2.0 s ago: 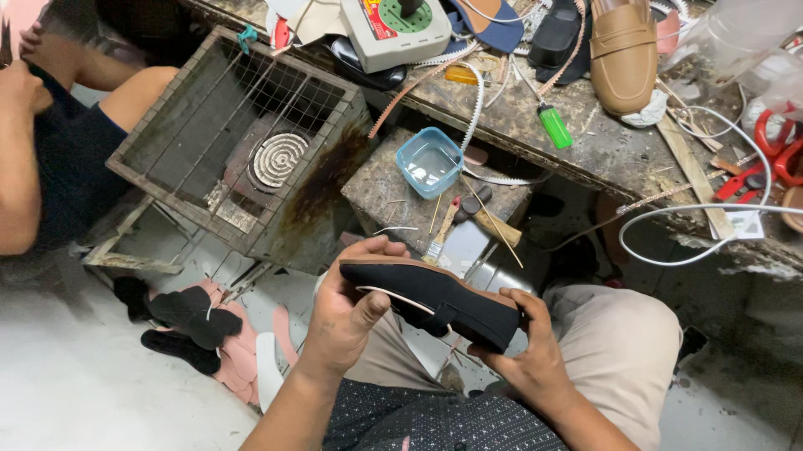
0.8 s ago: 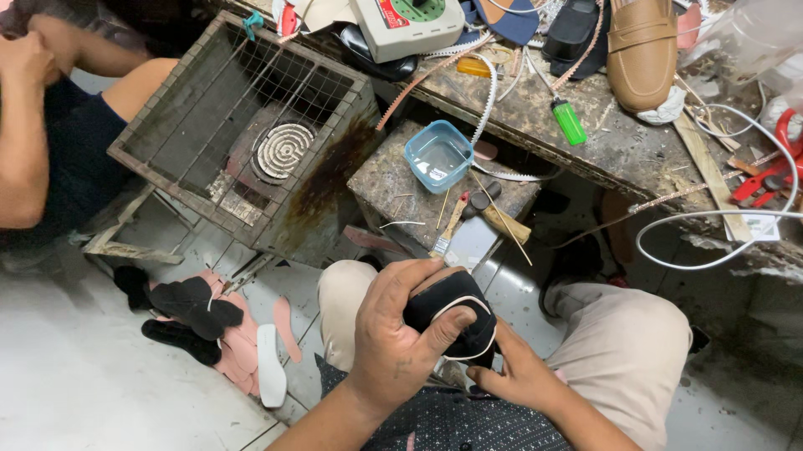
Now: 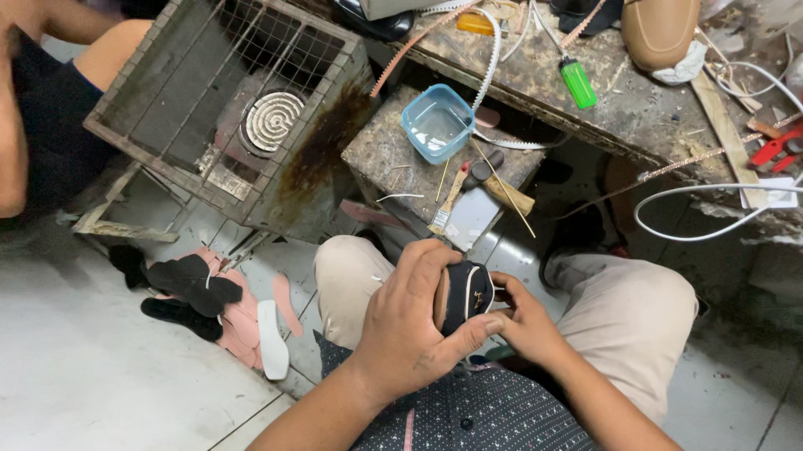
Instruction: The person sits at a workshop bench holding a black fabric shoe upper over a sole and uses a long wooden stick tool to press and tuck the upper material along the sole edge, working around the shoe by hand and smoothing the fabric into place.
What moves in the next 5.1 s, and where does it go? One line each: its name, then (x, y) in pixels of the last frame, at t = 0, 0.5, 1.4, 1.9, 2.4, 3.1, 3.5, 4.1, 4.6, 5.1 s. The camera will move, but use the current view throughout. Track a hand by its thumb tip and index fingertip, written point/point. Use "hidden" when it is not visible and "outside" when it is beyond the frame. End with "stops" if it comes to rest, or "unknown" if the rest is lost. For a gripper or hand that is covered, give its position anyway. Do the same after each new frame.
black loafer with white piping and tan sole: (463, 298) (458, 301) (470, 280) (475, 294) (483, 290) (475, 293) (458, 300) (453, 294) (448, 300) (437, 289)
left hand: (496, 325)/(452, 257) (492, 324)/(454, 261) (452, 302)/(425, 243) (459, 327)/(427, 259) (458, 332)/(438, 249) (462, 338)/(440, 256) (480, 351)/(459, 271) (473, 354)/(465, 282) (479, 360)/(472, 296) (467, 354)/(466, 290)
right hand: (483, 312)/(484, 273) (482, 310)/(475, 279) (545, 268)/(541, 253) (531, 263)/(519, 260) (552, 262)/(545, 252) (518, 264)/(503, 270) (507, 276)/(503, 270) (482, 340)/(488, 320) (486, 323)/(488, 331) (480, 344)/(479, 325)

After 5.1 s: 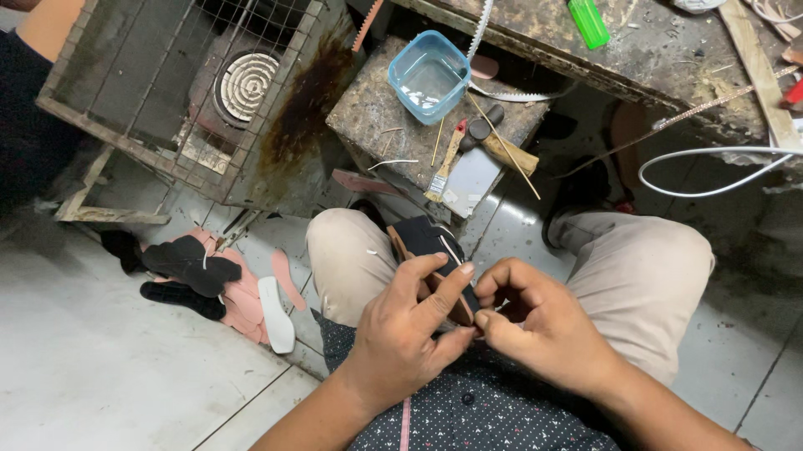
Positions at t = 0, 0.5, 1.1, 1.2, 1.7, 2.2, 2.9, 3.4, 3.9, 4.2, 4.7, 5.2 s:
black loafer with white piping and tan sole: (435, 266) (433, 267) (482, 288) (478, 287) (426, 278) (421, 304) (418, 310) (421, 313) (413, 314) (405, 312) (399, 311) (397, 310)
left hand: (471, 334)/(468, 267) (470, 337)/(469, 268) (438, 330)/(429, 252) (422, 321)/(422, 247) (416, 268)/(393, 199) (449, 337)/(448, 247) (438, 342)/(445, 255) (440, 347)/(447, 259) (448, 342)/(442, 262) (440, 341)/(437, 265) (433, 339)/(426, 264) (435, 332)/(423, 262)
right hand: (485, 321)/(483, 301) (480, 317)/(482, 304) (541, 250)/(526, 243) (549, 264)/(522, 261) (482, 308)/(464, 284) (445, 330)/(455, 297) (441, 334)/(454, 304) (442, 337)/(447, 321) (467, 328)/(468, 303) (456, 311)/(464, 294) (444, 317)/(449, 294) (439, 337)/(447, 312)

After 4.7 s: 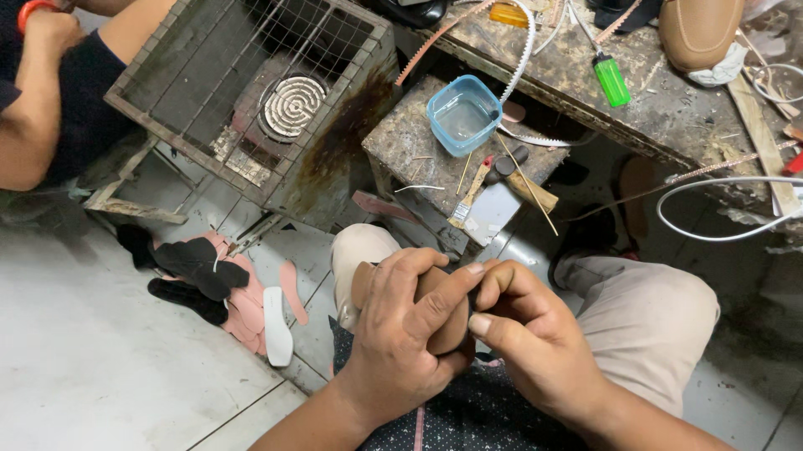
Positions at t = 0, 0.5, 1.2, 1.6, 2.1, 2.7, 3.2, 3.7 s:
black loafer with white piping and tan sole: (439, 313) (438, 312) (437, 310) (443, 318) (444, 306) (482, 292) (490, 288) (467, 273)
left hand: (467, 343)/(476, 269) (469, 336)/(473, 266) (473, 331)/(474, 262) (483, 338)/(472, 265) (457, 310)/(444, 244) (446, 301)/(460, 247) (430, 305)/(451, 262) (369, 256)/(390, 220)
right hand: (479, 323)/(485, 304) (473, 342)/(481, 320) (472, 336)/(474, 317) (516, 279)/(524, 254) (502, 334)/(487, 292) (531, 322)/(535, 265) (544, 317)/(556, 256) (542, 324)/(558, 253)

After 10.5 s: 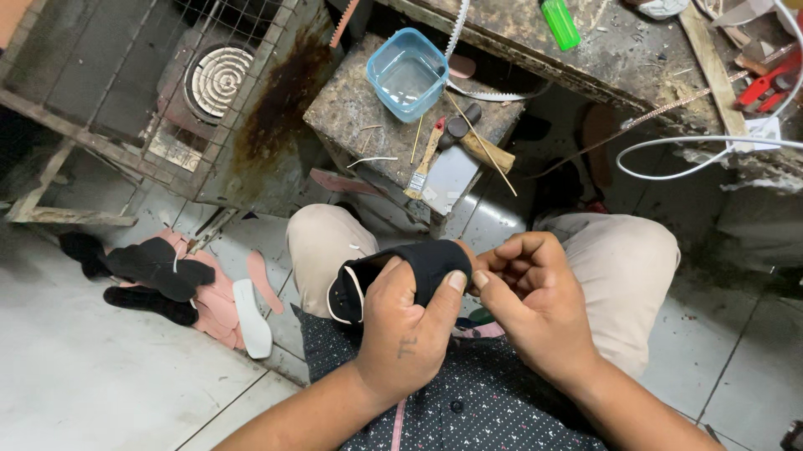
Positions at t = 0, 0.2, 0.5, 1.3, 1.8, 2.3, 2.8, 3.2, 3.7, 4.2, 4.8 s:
black loafer with white piping and tan sole: (404, 278) (405, 286) (362, 335) (296, 325) (299, 322) (310, 304) (292, 332) (354, 318) (394, 311) (391, 317) (337, 357)
left hand: (460, 280)/(467, 271) (445, 329)/(426, 317) (381, 362)/(335, 285) (256, 323)/(272, 329) (265, 309)/(280, 310) (277, 302)/(296, 302) (309, 371)/(268, 279) (357, 318)/(361, 257) (396, 308)/(398, 253) (390, 303)/(393, 271) (328, 313)/(324, 318)
right hand: (484, 278)/(502, 255) (477, 281)/(501, 248) (402, 305)/(413, 264) (319, 375)/(305, 316) (319, 379)/(285, 328) (324, 358)/(286, 327) (363, 389)/(324, 321) (406, 298)/(394, 281) (432, 288)/(430, 273) (428, 291)/(424, 280) (368, 310)/(372, 290)

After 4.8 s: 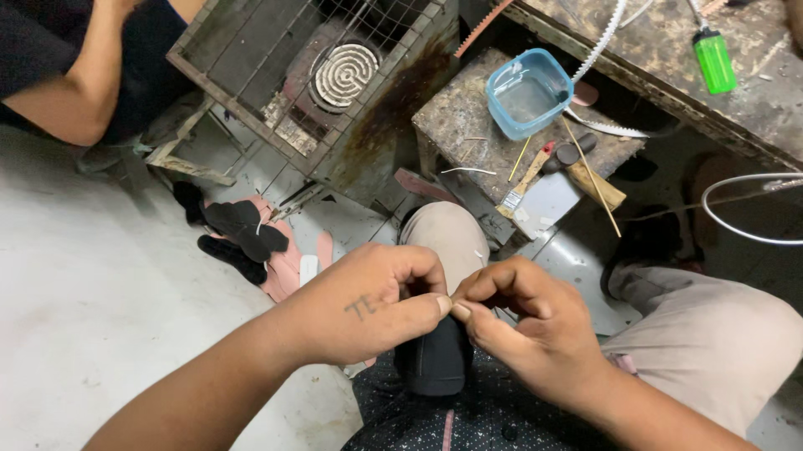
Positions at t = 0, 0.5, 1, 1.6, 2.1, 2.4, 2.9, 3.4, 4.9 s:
black loafer with white piping and tan sole: (434, 351) (413, 379) (416, 386) (413, 306) (385, 307) (381, 309) (391, 299) (401, 290) (396, 297)
left hand: (440, 308)/(430, 312) (409, 335)/(401, 344) (417, 338)/(414, 351) (384, 303)/(380, 285) (338, 356)/(352, 320) (336, 362)/(341, 336) (346, 343)/(356, 323) (360, 326)/(367, 300) (351, 356)/(343, 347)
right hand: (468, 314)/(476, 296) (443, 343)/(451, 323) (451, 352)/(461, 335) (409, 327)/(413, 277) (388, 372)/(380, 305) (383, 381)/(372, 313) (395, 367)/(384, 305) (415, 345)/(405, 286) (400, 365)/(388, 308)

